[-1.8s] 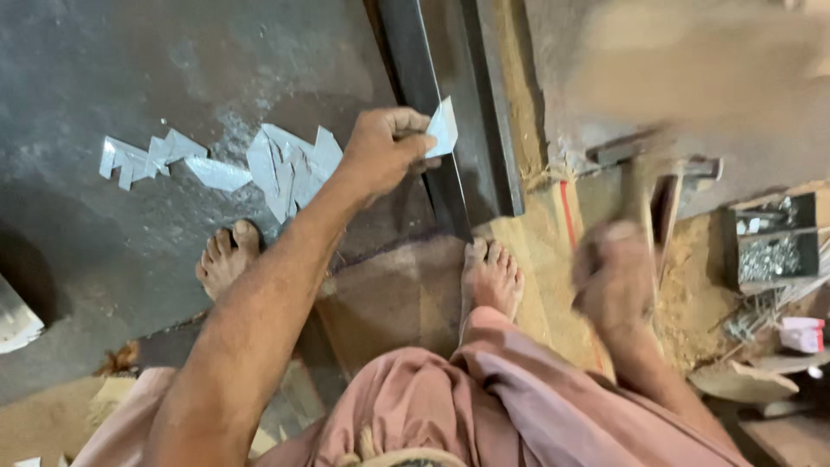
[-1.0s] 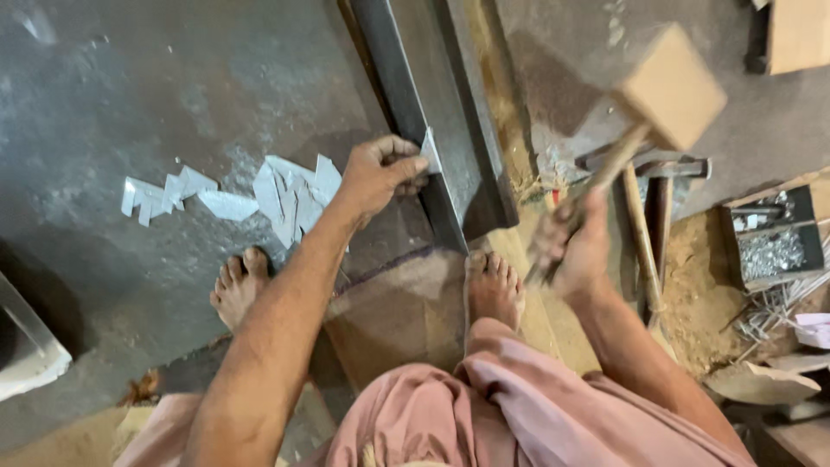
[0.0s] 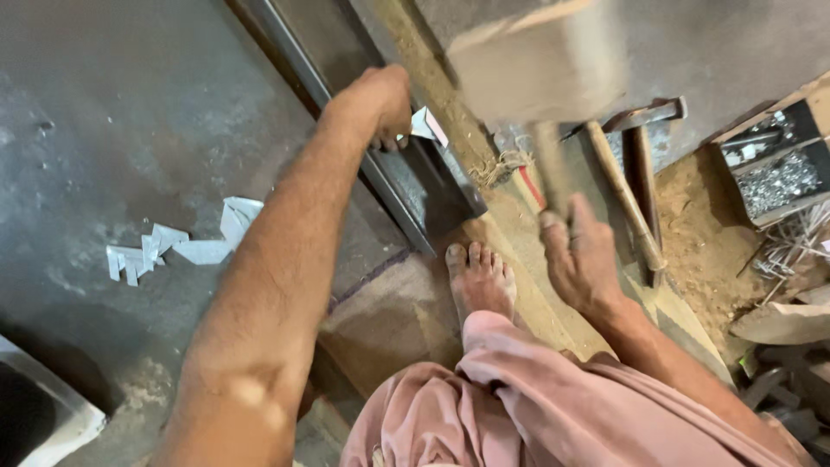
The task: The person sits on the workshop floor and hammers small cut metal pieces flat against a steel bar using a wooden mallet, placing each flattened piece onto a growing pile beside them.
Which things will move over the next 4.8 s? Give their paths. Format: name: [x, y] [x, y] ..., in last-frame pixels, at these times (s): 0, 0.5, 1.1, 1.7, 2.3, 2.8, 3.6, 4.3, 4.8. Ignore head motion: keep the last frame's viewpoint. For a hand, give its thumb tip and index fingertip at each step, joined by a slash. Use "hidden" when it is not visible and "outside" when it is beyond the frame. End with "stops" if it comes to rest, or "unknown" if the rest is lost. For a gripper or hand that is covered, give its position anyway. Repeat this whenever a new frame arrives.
wooden mallet: [538, 67] [485, 105] [473, 142] [475, 142] [481, 126] [625, 120] [685, 78] [587, 49] [508, 81]
small cut sheet-metal piece: [427, 126] [425, 136] [175, 235] [175, 238] stops
small cut sheet-metal piece: [202, 252] [202, 252] [202, 252] [213, 258] [356, 141] [366, 137] [368, 134] [373, 134] [362, 132]
left hand: [395, 144]/[389, 144] [396, 138]/[404, 147] [175, 250]/[172, 226] [209, 266]/[198, 253] [345, 140]/[353, 141] [357, 133]/[361, 136] [357, 133]/[362, 135] [363, 133]/[365, 140] [339, 132]/[348, 130]
right hand: [544, 214]/[550, 218] [528, 224]/[538, 218] [510, 241]/[529, 234] [509, 241]/[523, 237] [515, 240]/[522, 244] [585, 204]/[558, 235] [567, 181]/[536, 194] [520, 209]/[515, 226] [526, 198]/[530, 229]

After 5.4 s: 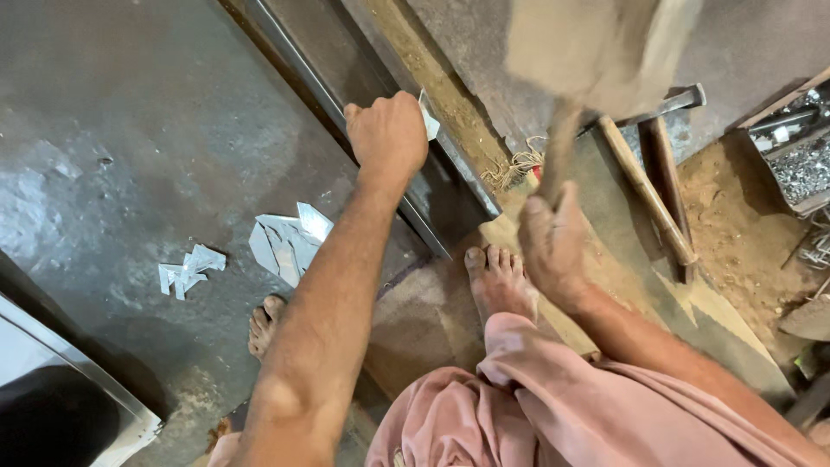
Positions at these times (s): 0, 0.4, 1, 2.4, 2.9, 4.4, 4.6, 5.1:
wooden mallet: [597, 52] [487, 78] [643, 64] [655, 48] outside [462, 120] [595, 97] [570, 118]
small cut sheet-metal piece: [427, 119] [430, 130] [432, 141] [405, 155] [403, 160] [402, 175] [399, 169] [443, 152]
left hand: [404, 119]/[410, 125] [402, 124]/[407, 126] [410, 154]/[419, 137] [392, 175]/[396, 158] [395, 178]/[399, 161] [403, 202]/[383, 172] [385, 198]/[377, 174] [425, 174]/[413, 174]
right hand: [535, 196]/[537, 200] [506, 211]/[518, 207] [591, 209]/[587, 210] [582, 257]/[582, 250] [594, 253]/[579, 245] [528, 210]/[536, 245] [605, 258]/[599, 278] [573, 251]/[575, 250]

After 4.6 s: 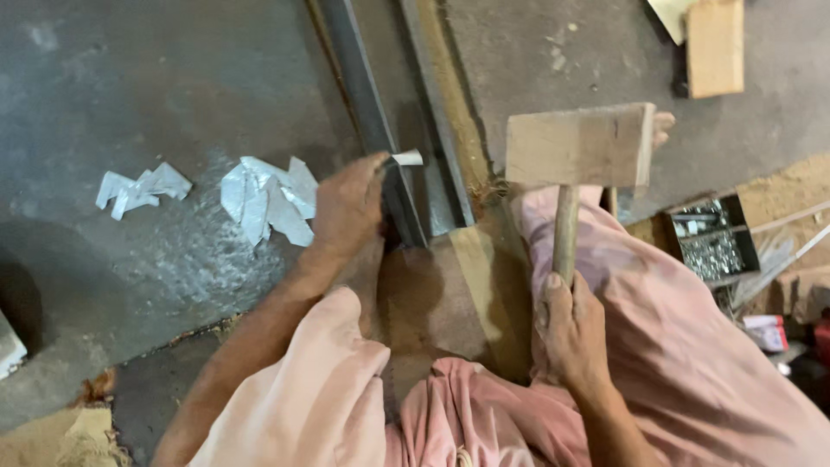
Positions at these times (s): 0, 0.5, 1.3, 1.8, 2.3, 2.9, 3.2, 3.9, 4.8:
wooden mallet: [577, 148] [551, 163] [509, 166] [462, 175] [467, 171] [466, 173] [461, 171] [458, 135] [585, 106]
small cut sheet-metal piece: [406, 158] [434, 167] [448, 165] [165, 205] [168, 213] stops
small cut sheet-metal piece: hidden hidden hidden [239, 189] [245, 193] [367, 167] [381, 153] stops
left hand: [388, 177]/[389, 153] [414, 179]/[403, 175] [431, 166]/[429, 161] [165, 211]/[131, 191] [240, 188]/[234, 175] [366, 179]/[366, 165] [378, 154]/[372, 153] [378, 148]/[374, 157] [376, 153]/[374, 160]
right hand: [555, 276]/[545, 294] [528, 269]/[529, 271] [509, 268]/[513, 264] [469, 262]/[480, 267] [473, 260]/[480, 271] [474, 263]/[484, 271] [476, 266]/[483, 269] [475, 253]/[482, 252] [521, 241]/[500, 264]

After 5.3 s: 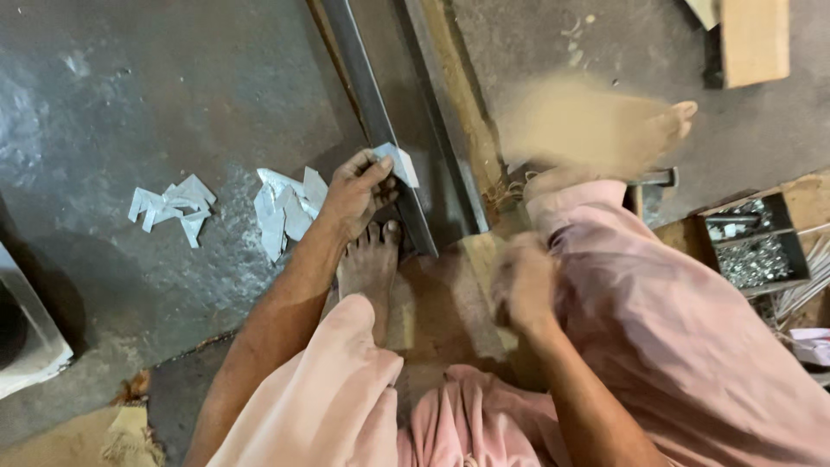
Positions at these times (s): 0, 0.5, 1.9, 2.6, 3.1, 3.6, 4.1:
wooden mallet: [584, 130] [507, 159] [494, 151] [504, 164] [764, 236] [699, 187] [482, 149]
small cut sheet-metal piece: [398, 163] [384, 154] [448, 167] [403, 171] [412, 173] stops
left hand: [387, 161]/[383, 163] [363, 150]/[368, 147] [427, 172]/[433, 168] [393, 185]/[391, 150] [406, 184]/[411, 171] [409, 186]/[414, 173] [408, 184]/[408, 175]
right hand: [526, 247]/[513, 255] [513, 255]/[505, 284] [498, 267]/[502, 268] [511, 268]/[516, 272] [577, 290]/[555, 285] [531, 285]/[518, 285] [507, 247]/[510, 270]

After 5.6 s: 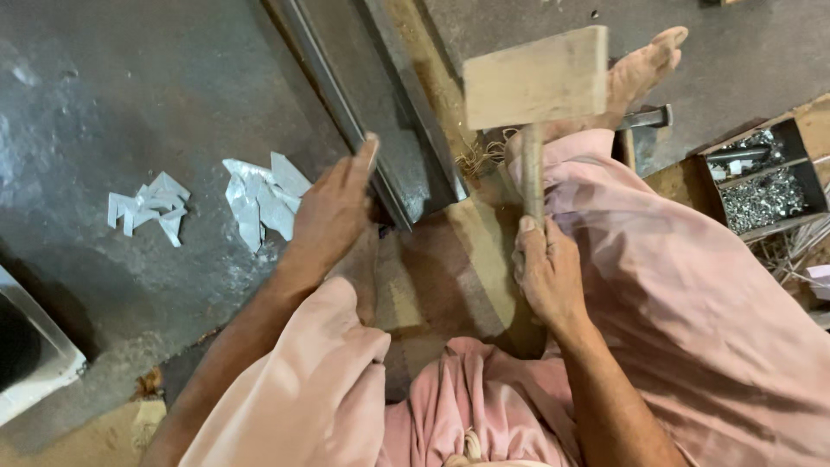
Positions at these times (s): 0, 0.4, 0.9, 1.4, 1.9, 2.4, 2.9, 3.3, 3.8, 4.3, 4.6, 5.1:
wooden mallet: [534, 82] [550, 83] [558, 111] [485, 127] [444, 140] [449, 138] [446, 138] [454, 124] [431, 108] [560, 32] [463, 90] [598, 49]
small cut sheet-metal piece: [371, 150] [426, 133] [424, 144] [426, 140] [180, 208] [174, 221] stops
small cut sheet-metal piece: hidden hidden hidden hidden [255, 204] [256, 201] [327, 163] [366, 127] stops
left hand: [356, 190]/[368, 136] [404, 136]/[410, 141] [401, 143]/[402, 150] [399, 143]/[403, 153] [175, 218]/[167, 214] [260, 217]/[247, 206] [324, 184]/[321, 157] [348, 130]/[354, 135] [351, 129]/[357, 135] [352, 132]/[359, 131] stops
right hand: [528, 221]/[523, 247] [540, 228]/[545, 231] [522, 235]/[525, 234] [506, 244]/[516, 247] [466, 239]/[482, 238] [469, 237]/[485, 240] [468, 236]/[479, 237] [482, 234]/[488, 246] [465, 229]/[474, 232] [513, 212]/[509, 234] [491, 216]/[492, 239] [547, 185]/[516, 218]

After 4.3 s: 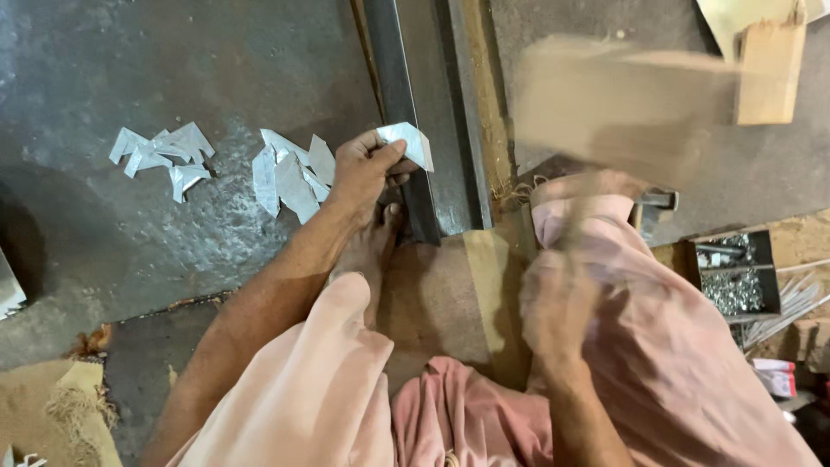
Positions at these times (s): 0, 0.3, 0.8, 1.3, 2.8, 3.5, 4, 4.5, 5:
wooden mallet: [620, 114] [518, 137] [641, 137] [566, 150] [509, 147] [667, 131] [757, 143] [631, 173] [601, 129]
small cut sheet-metal piece: [409, 143] [408, 143] [407, 145] [455, 107] [412, 129] [428, 162] [427, 163] stops
left hand: [401, 143]/[406, 144] [400, 144]/[403, 145] [403, 146]/[404, 148] [448, 115]/[455, 108] [398, 131]/[418, 121] [413, 171]/[422, 162] [416, 171]/[425, 164] [414, 173]/[416, 169] [417, 176]/[416, 172]
right hand: [539, 257]/[526, 275] [515, 255]/[507, 276] [566, 240]/[532, 262] [535, 258]/[518, 275] [497, 270]/[506, 274] [572, 267]/[571, 269] [605, 297]/[573, 308] [574, 265]/[540, 279] [559, 225]/[534, 255]

